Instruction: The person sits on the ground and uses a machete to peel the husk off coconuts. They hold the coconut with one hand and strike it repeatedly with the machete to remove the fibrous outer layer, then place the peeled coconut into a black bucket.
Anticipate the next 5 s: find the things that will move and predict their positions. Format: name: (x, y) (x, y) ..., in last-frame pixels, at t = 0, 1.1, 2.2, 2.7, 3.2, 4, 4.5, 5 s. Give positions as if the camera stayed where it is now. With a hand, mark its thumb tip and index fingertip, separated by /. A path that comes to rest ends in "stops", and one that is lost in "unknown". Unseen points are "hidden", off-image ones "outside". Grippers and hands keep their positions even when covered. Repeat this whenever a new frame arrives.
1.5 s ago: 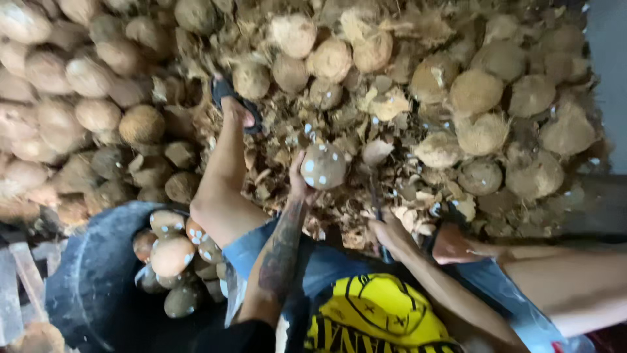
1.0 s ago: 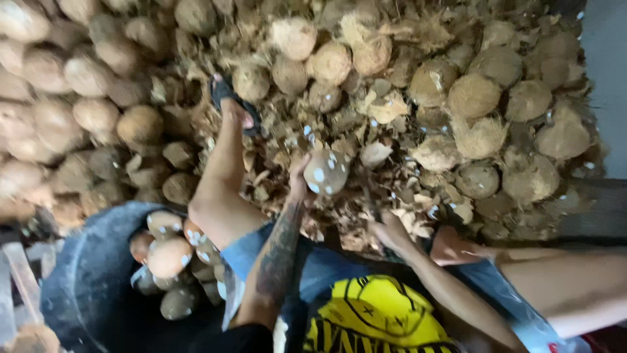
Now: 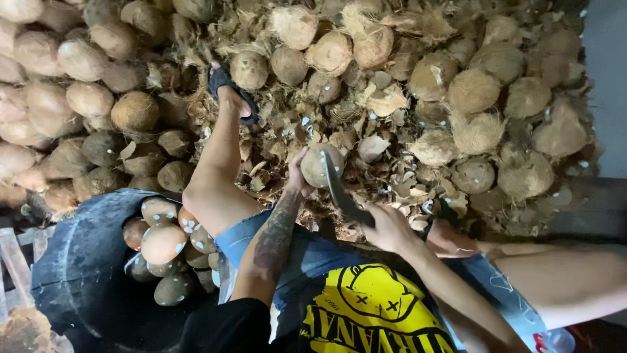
peeled coconut with white spots: (321, 165) (324, 161) (324, 161) (328, 162) (322, 158) (218, 161) (143, 215) (154, 208)
curved machete: (340, 194) (349, 202) (342, 198) (352, 185) (384, 146) hidden hidden hidden
left hand: (307, 148)/(325, 150) (307, 140)/(324, 142) (310, 144)/(324, 149) (318, 146)/(327, 151) (309, 141)/(320, 145) (161, 179)/(191, 147) (73, 249)/(127, 204) (83, 236)/(142, 194)
right hand: (364, 236)/(365, 223) (370, 237)/(371, 215) (363, 234)/(366, 220) (363, 230)/(370, 226) (373, 178)/(386, 177) (236, 134)/(225, 130) (147, 201)/(156, 186) (166, 206)/(157, 195)

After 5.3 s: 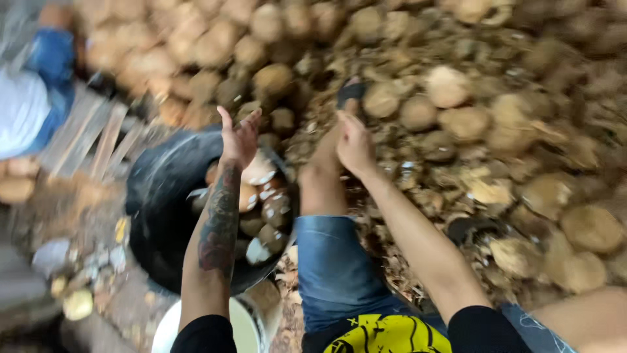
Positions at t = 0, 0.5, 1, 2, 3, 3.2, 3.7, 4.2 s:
curved machete: (470, 230) (470, 230) (470, 230) (470, 230) (519, 297) (421, 253) (426, 238) (416, 264)
fibrous tan coconut: (547, 194) (547, 194) (547, 194) (501, 204) (465, 207) (464, 206) (467, 197) (544, 241)
left hand: (213, 105)/(260, 106) (430, 115)/(443, 145) (427, 138)/(435, 166) (429, 188)/(427, 194) (410, 184)/(419, 188) (411, 186)/(421, 189) (403, 172)/(417, 175) (433, 205)/(453, 209)
right hand: (345, 134)/(337, 111) (510, 254)/(505, 253) (484, 266)/(498, 247) (466, 215)/(472, 213) (467, 263)/(466, 263) (426, 270)/(424, 286) (426, 263)/(438, 273) (520, 219)/(487, 246)

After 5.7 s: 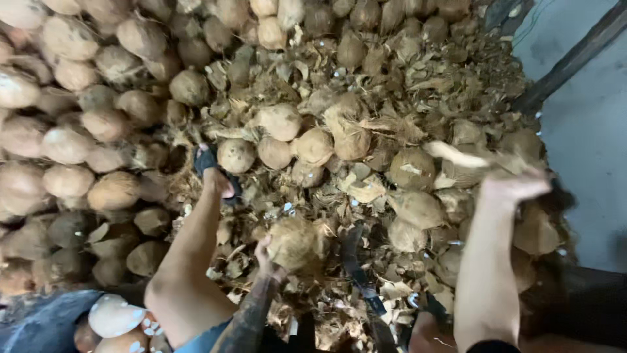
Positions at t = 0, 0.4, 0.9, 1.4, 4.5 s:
curved machete: (354, 265) (354, 265) (358, 252) (376, 259) (358, 318)
fibrous tan coconut: (294, 242) (297, 236) (301, 233) (302, 245) (306, 253)
strip of coconut husk: (465, 158) (410, 114) (402, 126) hidden hidden
left hand: (270, 240)/(290, 231) (274, 235)/(290, 227) (273, 224)/(294, 216) (274, 233)/(298, 227) (285, 233)/(298, 232)
right hand: (537, 174)/(528, 146) (425, 117)/(437, 123) (357, 284)/(374, 263) (346, 308)/(353, 326) (350, 342)/(352, 346)

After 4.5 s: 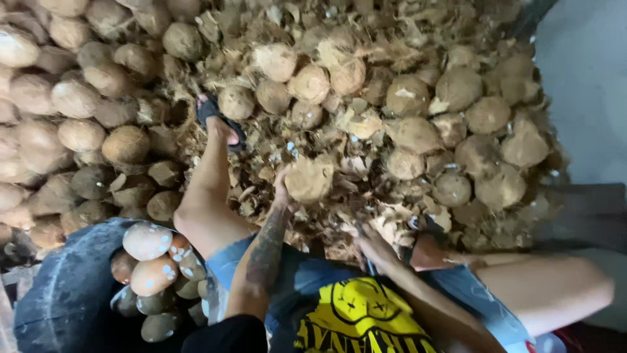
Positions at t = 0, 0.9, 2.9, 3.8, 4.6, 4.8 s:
curved machete: (362, 243) (406, 261) (375, 193) (349, 230) (454, 220) (362, 232)
left hand: (287, 161)/(300, 162) (292, 165)/(306, 162) (290, 169)/(310, 170) (298, 175)/(307, 177) (298, 169)/(313, 171) (300, 168)/(313, 172)
right hand: (354, 249)/(356, 253) (350, 249)/(352, 251) (362, 240)/(373, 261) (344, 249)/(355, 257) (364, 262)/(362, 262) (354, 248)/(359, 255)

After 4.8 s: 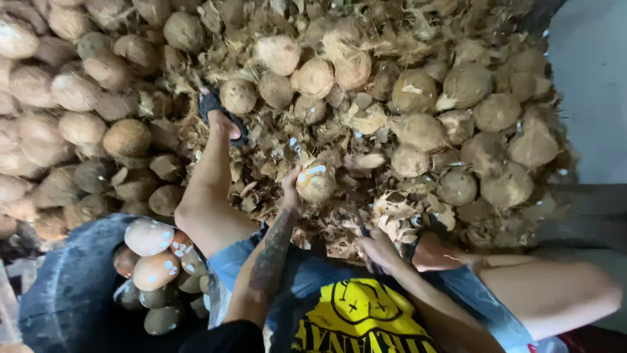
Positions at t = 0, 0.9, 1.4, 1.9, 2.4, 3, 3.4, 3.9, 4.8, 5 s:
curved machete: (363, 230) (367, 199) (364, 208) (351, 224) (336, 207) (337, 206) (486, 289) (469, 229) (369, 231) (445, 192)
left hand: (302, 165)/(315, 168) (297, 163)/(309, 163) (291, 162)/(306, 160) (293, 169)/(307, 166) (297, 160)/(315, 164) (297, 164)/(313, 169) (295, 162)/(311, 167) (297, 162)/(311, 167) (295, 161)/(310, 163) (290, 159)/(308, 163)
right hand: (355, 246)/(360, 254) (356, 237)/(363, 248) (354, 239)/(358, 254) (346, 250)/(357, 256) (353, 250)/(357, 254) (348, 242)/(356, 246) (354, 238)/(357, 240) (362, 237)/(363, 243) (362, 250)/(363, 256) (367, 234)/(382, 232)

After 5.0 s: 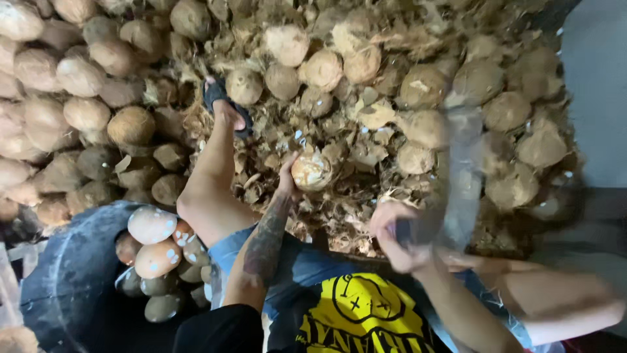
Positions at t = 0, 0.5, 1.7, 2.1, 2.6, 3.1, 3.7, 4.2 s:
curved machete: (456, 191) (395, 183) (480, 259) (365, 199) (381, 210) (357, 223) (381, 207) (369, 226)
fibrous tan coconut: (312, 171) (308, 173) (314, 176) (317, 174) (321, 173) (315, 174) (307, 174) (324, 181)
left hand: (297, 151)/(315, 156) (293, 155)/(308, 156) (303, 157)/(318, 162) (299, 156)/(319, 157) (303, 158)/(322, 160) (302, 156)/(319, 159) (286, 155)/(308, 157) (315, 165)/(326, 162)
right hand: (374, 230)/(389, 228) (363, 228)/(370, 236) (376, 220)/(376, 224) (362, 239)/(371, 249) (370, 233)/(371, 247) (350, 243)/(358, 242) (371, 233)/(374, 254) (360, 246)/(365, 251)

